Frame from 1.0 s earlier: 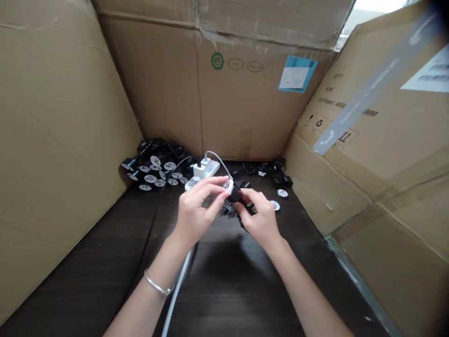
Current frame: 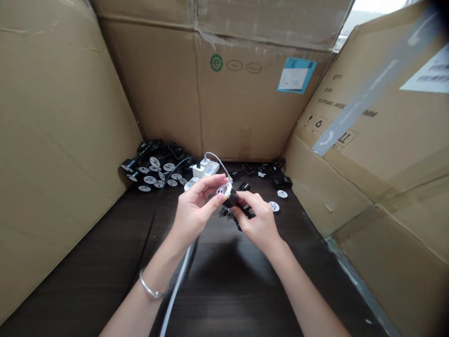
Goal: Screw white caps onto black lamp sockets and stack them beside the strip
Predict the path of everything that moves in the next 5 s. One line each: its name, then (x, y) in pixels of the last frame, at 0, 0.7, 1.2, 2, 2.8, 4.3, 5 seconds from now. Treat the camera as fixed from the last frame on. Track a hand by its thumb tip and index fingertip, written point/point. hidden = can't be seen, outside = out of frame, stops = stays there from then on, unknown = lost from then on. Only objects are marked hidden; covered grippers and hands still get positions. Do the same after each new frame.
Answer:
black lamp socket with cord: (233, 198) (235, 197) (234, 198) (235, 197) (236, 202) (235, 205) (235, 207)
white round cap: (224, 190) (224, 193) (223, 194) (225, 195) (224, 200) (230, 202) (234, 201)
left hand: (226, 197)/(225, 177) (226, 199)/(227, 182) (223, 202)/(233, 188) (227, 203)/(235, 186) (229, 211)/(233, 194) (240, 205)/(240, 188) (234, 199)/(238, 186)
right hand: (235, 207)/(232, 199) (237, 206)/(233, 198) (239, 206)/(234, 197) (243, 205)/(236, 196) (242, 207)/(236, 197) (237, 197)/(231, 195) (236, 200)/(229, 194)

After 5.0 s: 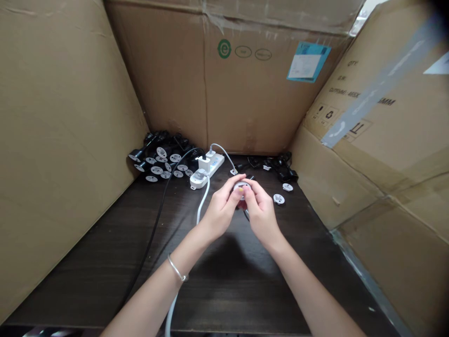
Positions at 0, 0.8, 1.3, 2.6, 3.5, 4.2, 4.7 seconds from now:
black lamp socket with cord: (242, 196) (243, 194) (242, 195) (242, 194) (239, 195) (234, 183) (195, 166)
left hand: (241, 187)/(245, 176) (242, 192)/(245, 177) (237, 186)/(245, 175) (238, 190)/(241, 170) (234, 188)/(240, 171) (233, 180)/(237, 174) unknown
right hand: (243, 188)/(236, 183) (244, 188)/(236, 183) (243, 188)/(236, 182) (244, 187)/(236, 178) (242, 190)/(235, 178) (238, 195)/(237, 176) (242, 191)/(246, 171)

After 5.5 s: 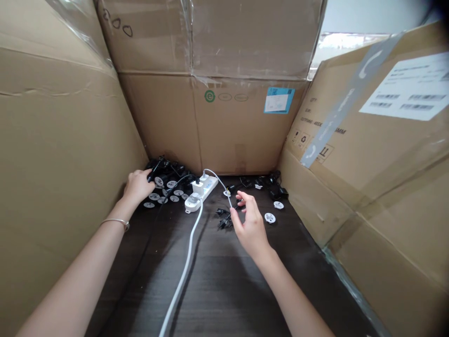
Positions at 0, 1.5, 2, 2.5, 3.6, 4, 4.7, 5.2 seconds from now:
black lamp socket with cord: hidden (248, 198) (230, 216) (219, 212) (217, 209) (217, 211) stops
white round cap: (269, 217) (269, 217) (269, 217) (267, 216) (221, 218) (226, 215) stops
left hand: (154, 181)/(152, 170) (214, 209)/(218, 206) (224, 208)/(231, 208) (218, 204)/(223, 206) (220, 208)/(215, 204) stops
right hand: (234, 210)/(237, 193) (249, 203)/(243, 195) (233, 206)/(224, 213) (262, 214)/(263, 202) (226, 225)/(220, 214) (230, 219)/(225, 209) stops

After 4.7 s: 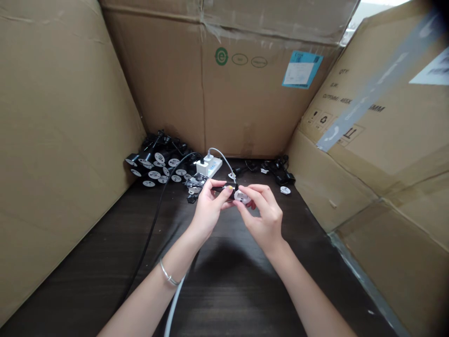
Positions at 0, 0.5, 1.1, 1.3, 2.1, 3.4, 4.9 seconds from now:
black lamp socket with cord: (229, 191) (231, 192) (241, 198) stops
left hand: (233, 188)/(225, 185) (232, 187)/(228, 184) (236, 187)/(245, 191) (240, 191)/(249, 190) (240, 196)/(243, 184) stops
right hand: (242, 201)/(239, 188) (240, 201)/(239, 185) (239, 201)/(242, 186) (239, 201)/(241, 186) (246, 192)/(238, 183) stops

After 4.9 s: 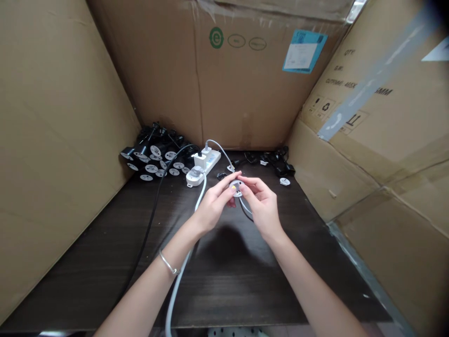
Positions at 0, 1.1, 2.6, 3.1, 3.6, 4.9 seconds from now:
black lamp socket with cord: (236, 191) (234, 191) (238, 191) (236, 191) (235, 184) (155, 136)
left hand: (237, 188)/(241, 175) (233, 187)/(234, 183) (242, 193)/(242, 182) (236, 187)/(240, 179) (232, 185)/(237, 175) (153, 147)/(160, 140)
right hand: (241, 186)/(238, 179) (244, 185)/(238, 179) (248, 186)/(242, 176) (243, 188)/(237, 178) (240, 189)/(236, 176) (289, 172)/(287, 166)

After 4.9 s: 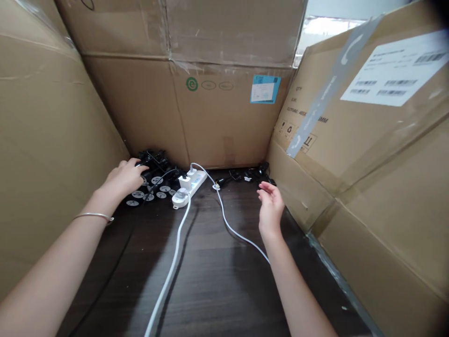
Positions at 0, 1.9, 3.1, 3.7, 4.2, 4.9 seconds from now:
black lamp socket with cord: (235, 175) (243, 189) (220, 204) stops
white round cap: (216, 186) (233, 185) (208, 204) stops
left hand: (140, 175)/(147, 168) (213, 213)/(217, 206) (213, 211)/(209, 196) (210, 211)/(208, 196) (212, 211)/(208, 197) (211, 215)/(209, 207)
right hand: (262, 190)/(261, 184) (231, 189)/(240, 174) (223, 206)/(212, 193) (224, 208)/(214, 199) (220, 209)/(212, 199) (213, 210)/(209, 201)

